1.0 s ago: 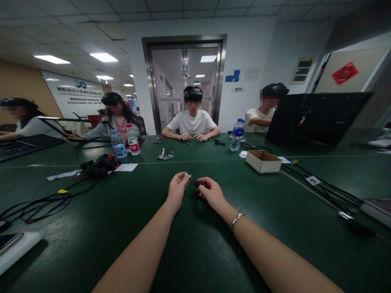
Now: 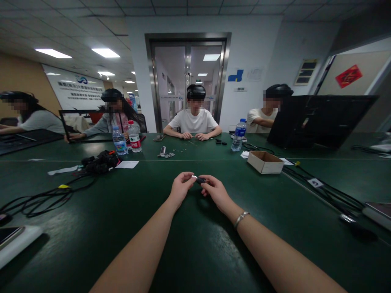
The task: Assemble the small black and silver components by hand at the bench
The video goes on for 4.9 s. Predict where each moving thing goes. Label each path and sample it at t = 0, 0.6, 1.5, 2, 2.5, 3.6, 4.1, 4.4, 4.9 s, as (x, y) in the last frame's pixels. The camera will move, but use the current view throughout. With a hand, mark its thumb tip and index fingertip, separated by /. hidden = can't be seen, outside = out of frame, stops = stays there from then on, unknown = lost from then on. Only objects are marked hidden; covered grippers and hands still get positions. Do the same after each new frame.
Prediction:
left hand: (196, 178)/(194, 175) (196, 177)/(193, 175) (195, 174)/(192, 179) (195, 175)/(191, 180) (195, 177)/(194, 174) (197, 177)/(194, 176) (194, 176)/(193, 187) (190, 174)/(190, 190) (190, 174)/(191, 186)

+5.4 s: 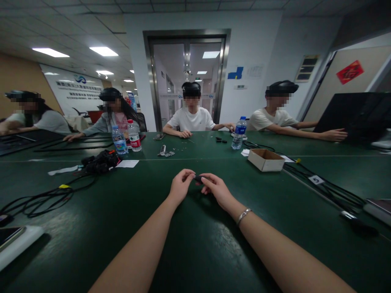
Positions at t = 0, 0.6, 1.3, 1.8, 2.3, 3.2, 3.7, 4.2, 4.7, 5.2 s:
small black adapter body: (199, 178) (200, 179) (201, 178) (207, 174) (216, 171) (200, 182) (200, 180) (199, 178) (202, 181) (202, 182)
small silver connector: (193, 177) (195, 175) (196, 175) (202, 169) (210, 167) (195, 179) (195, 178) (195, 174) (195, 177) (194, 181)
left hand: (194, 175)/(194, 175) (193, 173)/(193, 176) (195, 176)/(195, 173) (192, 177)/(188, 174) outside (196, 178)/(196, 178) (193, 175)/(193, 175) (196, 176)/(195, 170) (191, 173)/(191, 184) (193, 176)/(192, 187)
right hand: (200, 179)/(199, 177) (202, 175)/(200, 179) (203, 175)/(201, 179) (210, 171)/(208, 174) (218, 168)/(217, 172) (201, 186)/(202, 180) (202, 182)/(201, 180) (202, 180)/(199, 178) (201, 187)/(204, 178) (201, 188)/(202, 178)

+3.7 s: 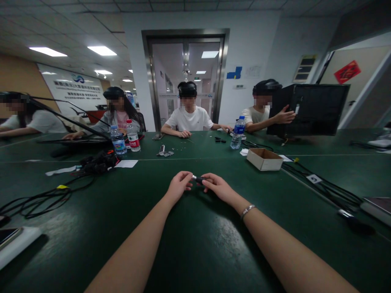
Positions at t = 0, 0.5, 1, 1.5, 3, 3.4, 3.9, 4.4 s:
left hand: (192, 175)/(192, 175) (195, 176)/(194, 170) (190, 173)/(190, 183) (192, 176)/(191, 186) (195, 179)/(193, 178) (196, 181)/(193, 179) (194, 176)/(192, 185) (192, 175)/(192, 186)

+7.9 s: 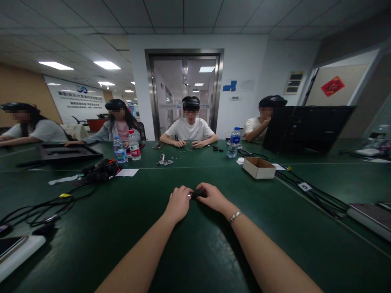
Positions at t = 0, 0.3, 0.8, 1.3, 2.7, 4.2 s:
left hand: (190, 196)/(194, 192) (190, 192)/(192, 185) (193, 191)/(193, 188) (193, 189)/(193, 188) (193, 190)/(195, 186) (194, 188)/(193, 184)
right hand: (198, 199)/(197, 191) (201, 193)/(201, 188) (200, 192)/(199, 185) (199, 193)/(198, 186) (198, 188)/(197, 189) (199, 182)/(199, 192)

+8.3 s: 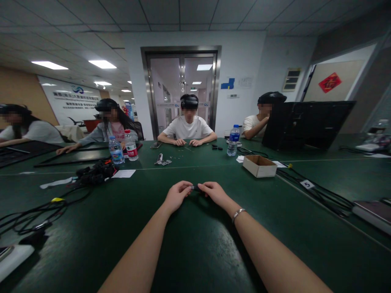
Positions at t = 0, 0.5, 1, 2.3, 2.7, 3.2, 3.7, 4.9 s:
left hand: (191, 189)/(192, 187) (191, 186)/(191, 188) (192, 188)/(190, 182) (191, 185)/(191, 187) (192, 191)/(192, 187) (193, 189)/(192, 188) (191, 184)/(190, 194) (190, 186)/(188, 197)
right hand: (198, 185)/(200, 193) (197, 185)/(200, 193) (197, 185)/(200, 193) (197, 185)/(200, 193) (197, 186)/(200, 193) (198, 185)/(200, 193) (196, 189)/(197, 189) (191, 198)/(190, 194)

